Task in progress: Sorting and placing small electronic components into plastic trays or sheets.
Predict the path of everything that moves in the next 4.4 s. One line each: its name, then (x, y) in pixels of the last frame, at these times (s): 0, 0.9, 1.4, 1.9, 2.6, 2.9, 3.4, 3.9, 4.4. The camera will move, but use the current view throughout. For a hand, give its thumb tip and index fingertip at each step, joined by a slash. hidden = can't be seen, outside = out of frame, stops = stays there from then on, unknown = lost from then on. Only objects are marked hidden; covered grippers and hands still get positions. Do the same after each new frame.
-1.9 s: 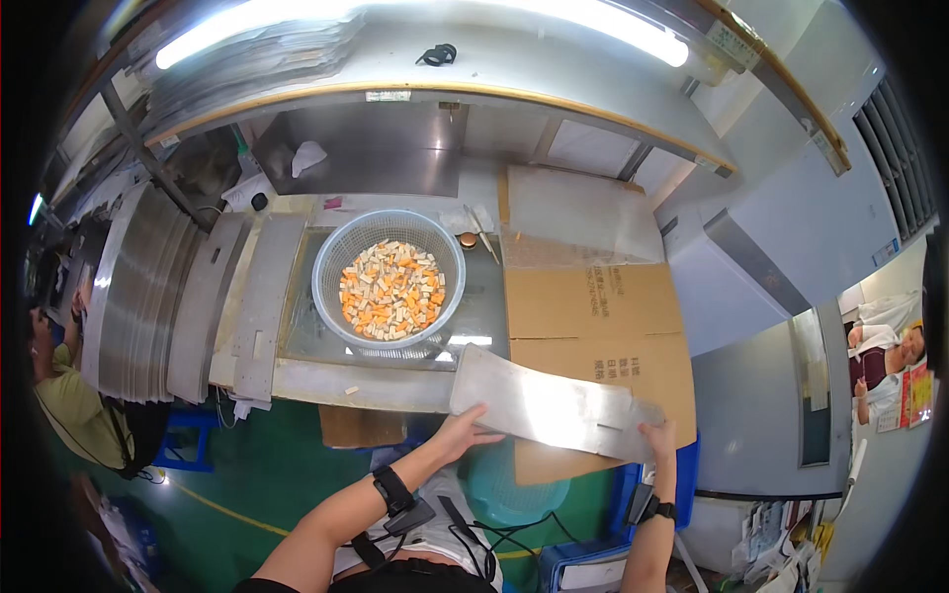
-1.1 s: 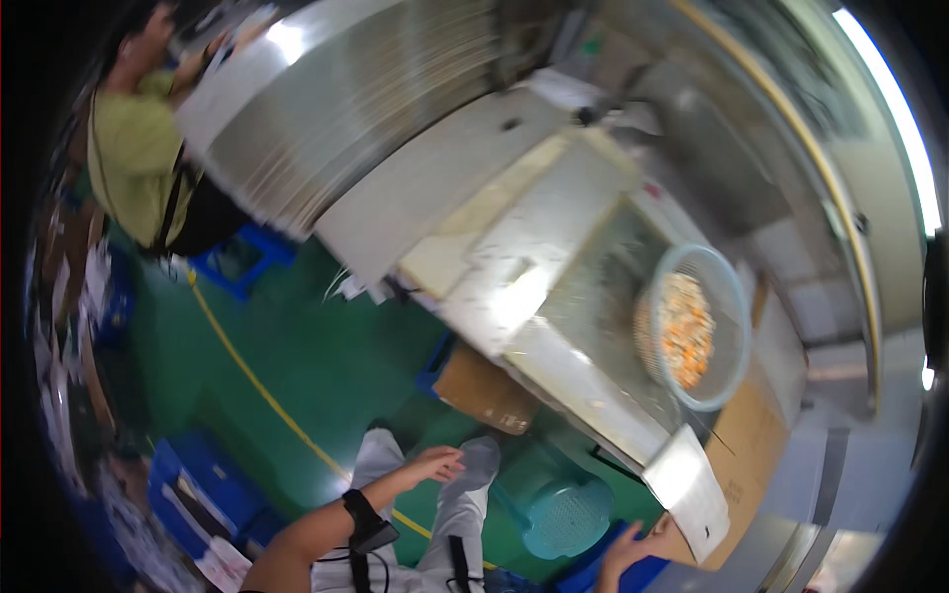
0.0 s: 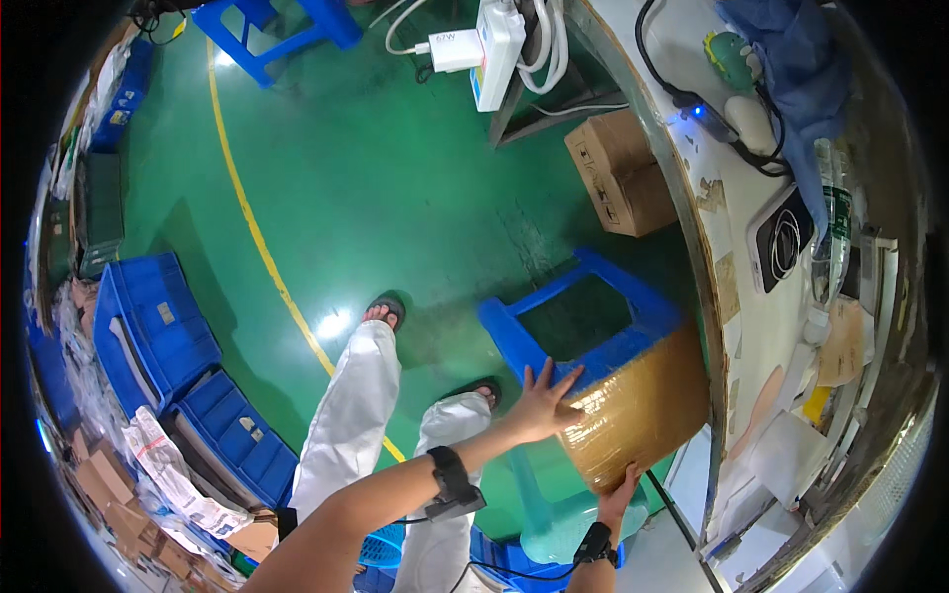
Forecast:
blue stool with cardboard-covered seat: (608, 363) (671, 297) (663, 297) (663, 297) (663, 297) (663, 297) hidden hidden hidden
teal plastic stool: (571, 519) (571, 519) (581, 505) (617, 476) (662, 437) (671, 439) (674, 476) hidden hidden
left hand: (582, 420)/(581, 368) (514, 441)/(480, 415) (546, 495)/(534, 463) (550, 514)/(546, 482) (539, 499)/(532, 471) (532, 494)/(523, 468) (535, 489)/(526, 452) outside/(652, 563) (769, 492)/(777, 477)
right hand: (635, 465)/(636, 454) (700, 415)/(712, 399) (599, 558)/(581, 542) (593, 521)/(578, 518) (676, 482)/(679, 488) (651, 458)/(683, 469) (614, 490)/(645, 477) outside (703, 582)/(699, 580)

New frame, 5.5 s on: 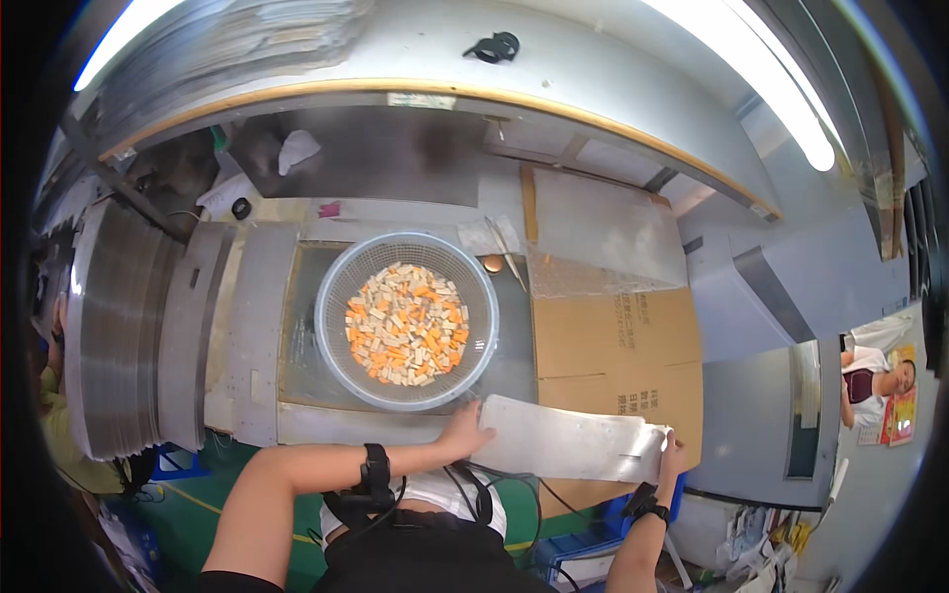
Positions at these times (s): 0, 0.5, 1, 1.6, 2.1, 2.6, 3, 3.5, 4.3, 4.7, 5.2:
stack of long translucent plastic sheets: (575, 443) (574, 446) (574, 448) (590, 450) (577, 456) (433, 389) (436, 382) (457, 393) (415, 392) stops
left hand: (493, 432)/(479, 406) (498, 429)/(485, 410) (479, 408)/(473, 386) (491, 427)/(507, 385) (454, 437)/(459, 428) (315, 434)/(316, 420) (324, 433)/(322, 422) (330, 426)/(332, 411) (297, 418)/(286, 405) (286, 400)/(290, 403) (291, 402)/(296, 401)
right hand: (668, 434)/(672, 438) (677, 453)/(665, 444) (655, 469)/(662, 448) (689, 492)/(697, 475) (703, 479)/(707, 467) (542, 374)/(548, 355) (552, 360)/(555, 344) (563, 393)/(567, 374) (547, 354)/(542, 343) (547, 343)/(538, 352) (553, 330)/(542, 338)

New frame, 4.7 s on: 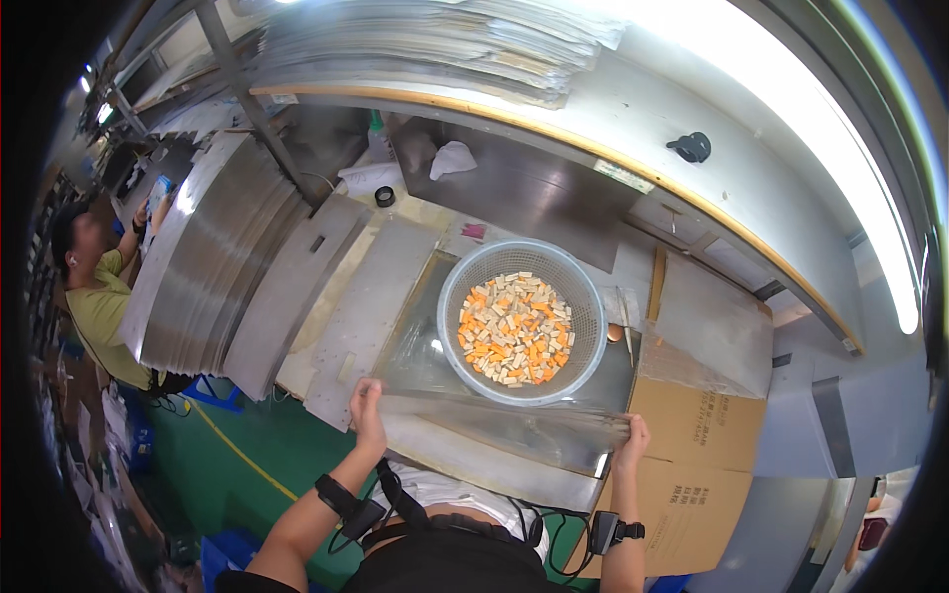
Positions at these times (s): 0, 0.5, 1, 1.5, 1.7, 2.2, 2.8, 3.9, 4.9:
stack of long translucent plastic sheets: (501, 423) (503, 420) (502, 425) (487, 437) (494, 447) (496, 444) (487, 433) (482, 434) (480, 435)
left hand: (377, 387)/(379, 390) (382, 390)/(386, 391) (393, 424)/(396, 408) (386, 431)/(393, 417) (371, 437)/(376, 424) (376, 431)/(385, 415) (385, 429)/(393, 415) stops
right hand: (633, 415)/(621, 420) (643, 404)/(630, 408) (613, 436)/(629, 405) (611, 443)/(620, 439) (642, 453)/(647, 454) (621, 447)/(631, 441) (604, 450)/(610, 428) (544, 447)/(534, 434) (542, 446)/(532, 435)

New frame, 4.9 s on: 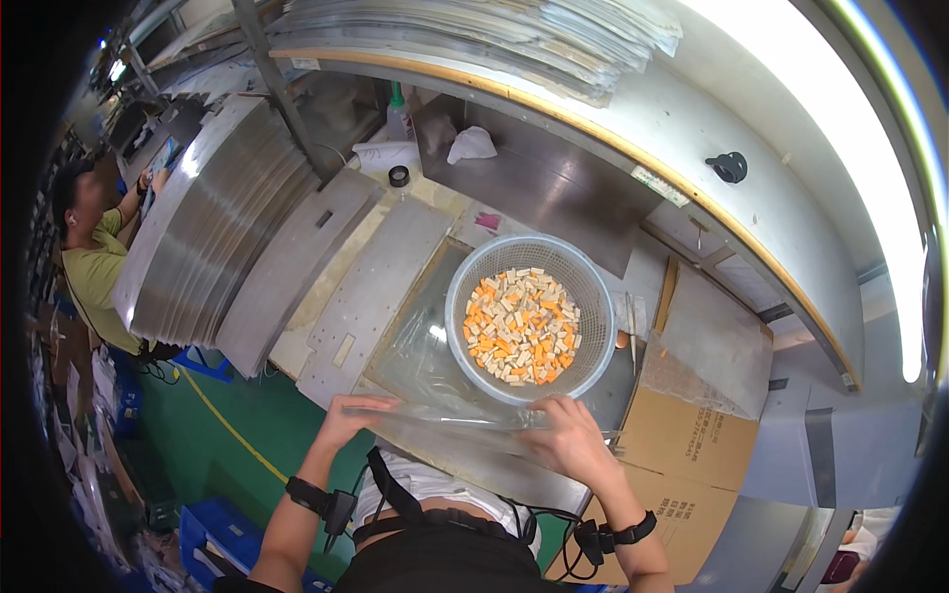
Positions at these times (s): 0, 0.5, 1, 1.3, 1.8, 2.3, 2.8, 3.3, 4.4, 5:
right hand: (540, 448)/(531, 437) (532, 446)/(531, 441) (530, 450)/(524, 446) (518, 457)/(514, 440) (519, 451)/(518, 437) (512, 456)/(506, 435) (484, 462)/(492, 437) (493, 454)/(490, 431) (535, 474)/(548, 451) (519, 496)/(524, 454)

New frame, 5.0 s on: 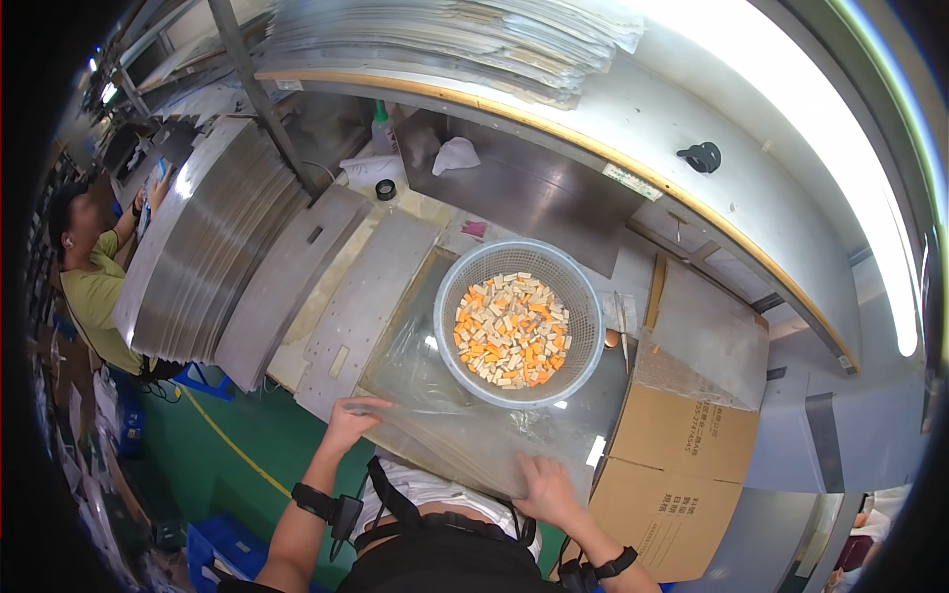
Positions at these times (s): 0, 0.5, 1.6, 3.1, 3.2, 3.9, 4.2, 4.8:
stack of long translucent plastic sheets: (463, 445) (472, 441) (486, 438) stops
left hand: (381, 420)/(390, 407) (381, 427)/(390, 413) (442, 448)/(458, 429) (466, 452)/(481, 440) stops
right hand: (519, 499)/(522, 457) (552, 459)/(548, 438) (545, 457)/(547, 443) (585, 460)/(588, 448) (586, 460)/(590, 445) (554, 463)/(553, 444) (605, 466)/(607, 452) (609, 457)/(608, 446)

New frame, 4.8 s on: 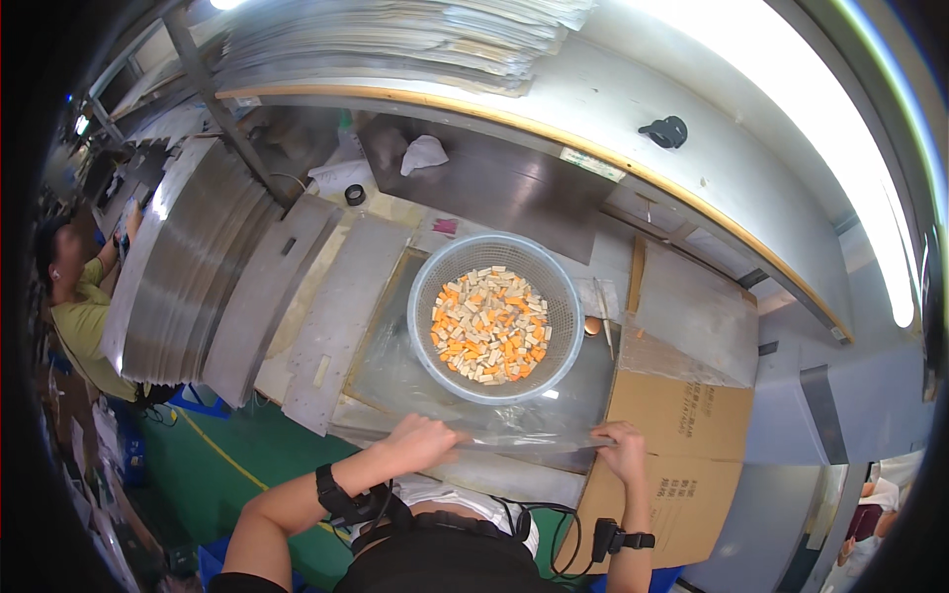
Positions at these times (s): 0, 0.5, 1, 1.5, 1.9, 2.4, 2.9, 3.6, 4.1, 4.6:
left hand: (451, 455)/(466, 439) (354, 441)/(373, 425) (345, 459)/(364, 435) (359, 431)/(361, 403) (370, 407)/(389, 410) (378, 436)/(378, 428) (371, 453)/(383, 434) (372, 444)/(380, 427) (370, 445)/(380, 430) (373, 445)/(384, 412)
right hand: (600, 445)/(598, 435) (604, 443)/(604, 433) (606, 460)/(601, 447) (595, 463)/(602, 442) (620, 433)/(617, 419) (592, 461)/(602, 448) (595, 461)/(601, 446) (594, 457)/(600, 436) (592, 463)/(596, 442) (596, 456)/(597, 435)

